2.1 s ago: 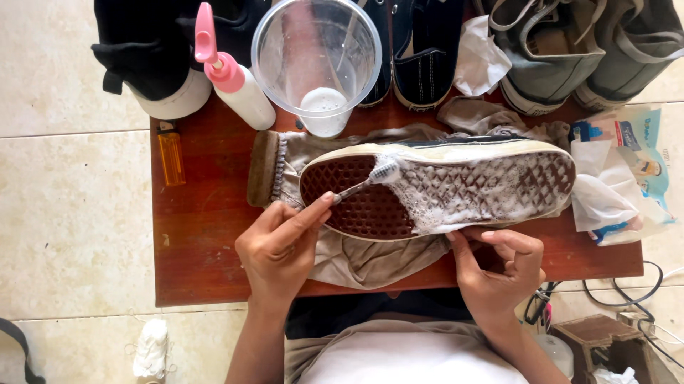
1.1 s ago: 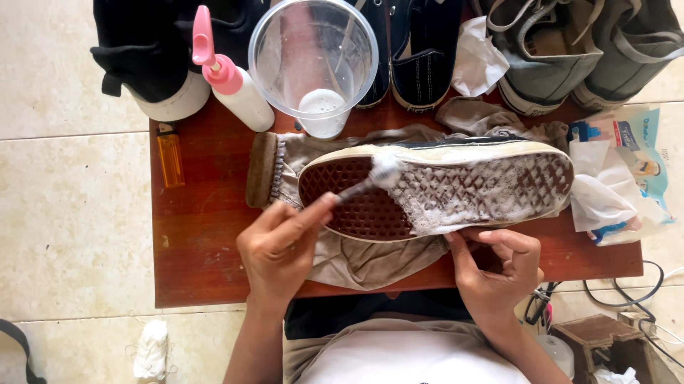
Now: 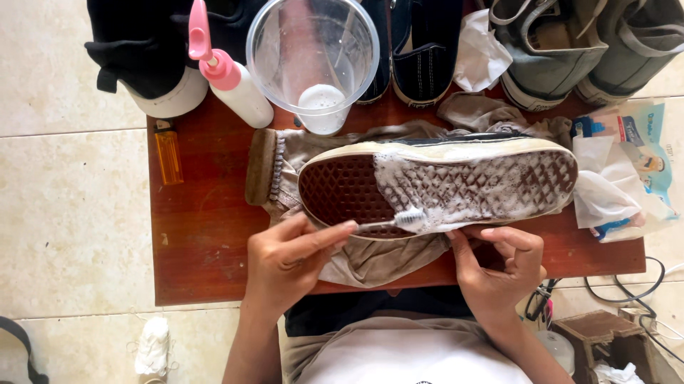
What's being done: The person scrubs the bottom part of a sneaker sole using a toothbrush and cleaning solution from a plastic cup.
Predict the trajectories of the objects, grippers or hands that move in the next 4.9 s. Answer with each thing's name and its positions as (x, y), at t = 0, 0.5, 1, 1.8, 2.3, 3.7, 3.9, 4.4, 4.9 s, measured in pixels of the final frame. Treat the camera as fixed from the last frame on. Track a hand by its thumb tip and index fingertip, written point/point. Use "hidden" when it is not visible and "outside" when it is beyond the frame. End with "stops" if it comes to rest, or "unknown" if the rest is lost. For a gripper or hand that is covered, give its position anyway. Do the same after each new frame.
clear toothbrush: (379, 225) (358, 188) (336, 177) (378, 220) (382, 226) (369, 210) (360, 200) (364, 202) (371, 229)
left hand: (340, 237)/(342, 218) (334, 217)/(331, 197) (327, 214)/(319, 196) (340, 237)/(341, 220) (343, 237)/(346, 218) (338, 232)/(339, 212) (336, 230)/(336, 211) (334, 231)/(334, 208) (353, 271)/(339, 235)
right hand: (452, 232)/(492, 236) (452, 232)/(492, 234) (452, 232)/(492, 236) (452, 230)/(490, 234) (452, 231)/(490, 234) (451, 232)/(490, 234) (451, 231)/(492, 235) (446, 248)/(481, 255) (378, 259)/(344, 246)

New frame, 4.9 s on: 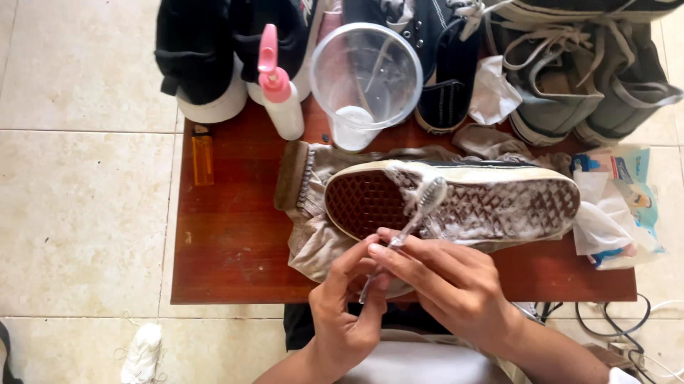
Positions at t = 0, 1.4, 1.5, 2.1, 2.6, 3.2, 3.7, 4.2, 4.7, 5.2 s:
clear toothbrush: (402, 237) (381, 98) (379, 100) (478, 187) (405, 224) (376, 215) (364, 212) (365, 206) (383, 222) (393, 221)
left hand: (378, 277)/(369, 241) (339, 194)/(332, 169) (339, 194)/(333, 171) (379, 255)/(379, 235) (419, 269)/(415, 262) (365, 265)/(369, 230) (361, 248)/(365, 229) (363, 246)/(371, 227) (364, 254)/(376, 230) (368, 253)/(379, 232)
right hand: (409, 264)/(380, 250) (371, 95)/(376, 100) (373, 104)/(379, 107) (534, 302)/(535, 252) (413, 300)/(413, 295) (456, 255)/(453, 257) (457, 253)/(457, 252) stops

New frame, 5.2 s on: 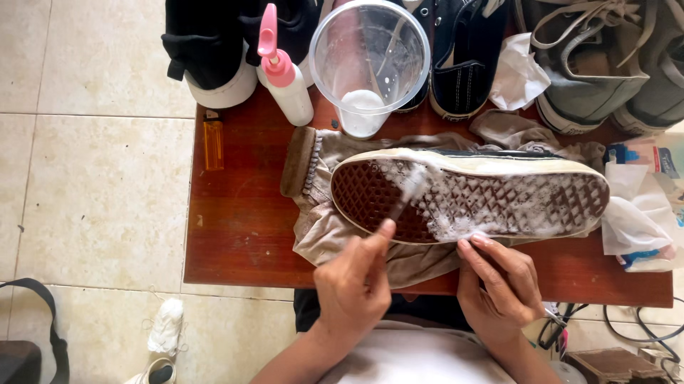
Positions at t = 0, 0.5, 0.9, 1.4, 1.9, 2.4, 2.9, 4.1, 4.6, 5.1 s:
clear toothbrush: (397, 211) (361, 196) (391, 212) (391, 212) (356, 197) (348, 193) (393, 207) (361, 200) (377, 203) (354, 203)
left hand: (371, 243)/(381, 221) (357, 233)/(364, 216) (366, 245)/(378, 222) (368, 244)/(377, 227) (354, 236)/(360, 221) (350, 232)/(355, 215) (372, 242)/(379, 219) (358, 238)/(360, 218) (361, 242)/(365, 221) (349, 240)/(352, 223)

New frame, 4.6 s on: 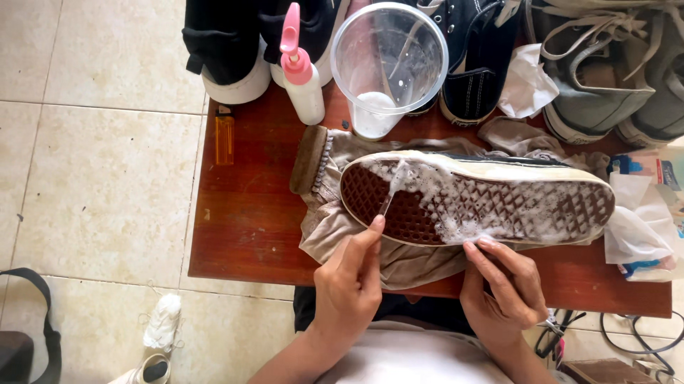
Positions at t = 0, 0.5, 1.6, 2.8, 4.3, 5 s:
clear toothbrush: (386, 205) (363, 204) (354, 197) (367, 202) (364, 209) (346, 203)
left hand: (368, 243)/(374, 222) (357, 241)/(361, 224) (356, 238)/(358, 220) (356, 238)/(359, 227) (359, 247)/(360, 232) (350, 245)/(351, 230)

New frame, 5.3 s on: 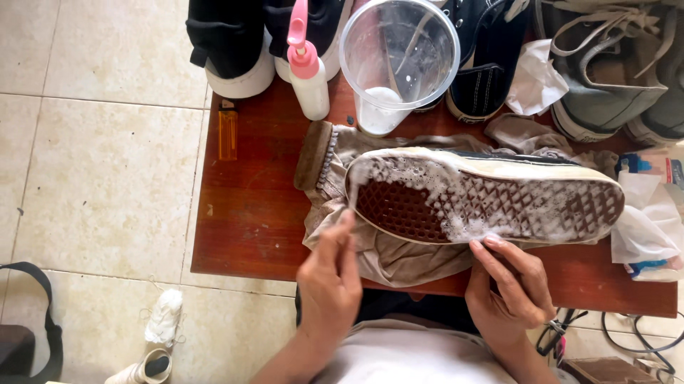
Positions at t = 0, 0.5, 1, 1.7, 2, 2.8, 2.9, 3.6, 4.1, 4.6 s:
clear toothbrush: (352, 203) (341, 203) (385, 213) (382, 200) (360, 195) (405, 236) (380, 203) (376, 217) (371, 216) (388, 240)
left hand: (352, 243)/(353, 228) (348, 247)/(348, 235) (367, 252)/(376, 233) (347, 222)/(367, 204) (335, 210)/(354, 207) (376, 230)/(389, 230) (355, 214)/(374, 215) (344, 217)/(368, 219) (346, 224)/(365, 223) (359, 233)/(372, 235)

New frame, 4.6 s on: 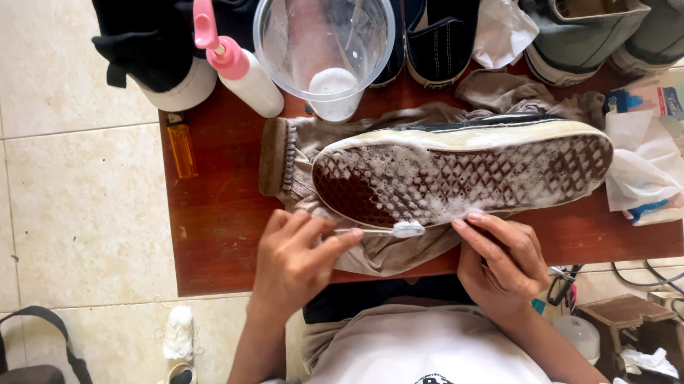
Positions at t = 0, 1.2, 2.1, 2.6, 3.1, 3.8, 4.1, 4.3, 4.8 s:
clear toothbrush: (369, 231) (355, 223) (354, 222) (318, 223) (350, 225) (332, 223) (365, 226) (357, 231) (387, 228)
left hand: (338, 230)/(351, 230) (322, 227)/(337, 231) (322, 223)/(337, 230) (295, 226)/(313, 234) (319, 216)/(333, 227) (308, 226)/(325, 235) (330, 226)/(350, 234) (329, 229)/(346, 238) (348, 223)/(365, 234)
right hand: (476, 223)/(455, 226) (472, 216)/(452, 224) (463, 218)/(452, 222) (455, 225)/(446, 224) (460, 223)/(444, 228) (468, 219)/(447, 223) stops

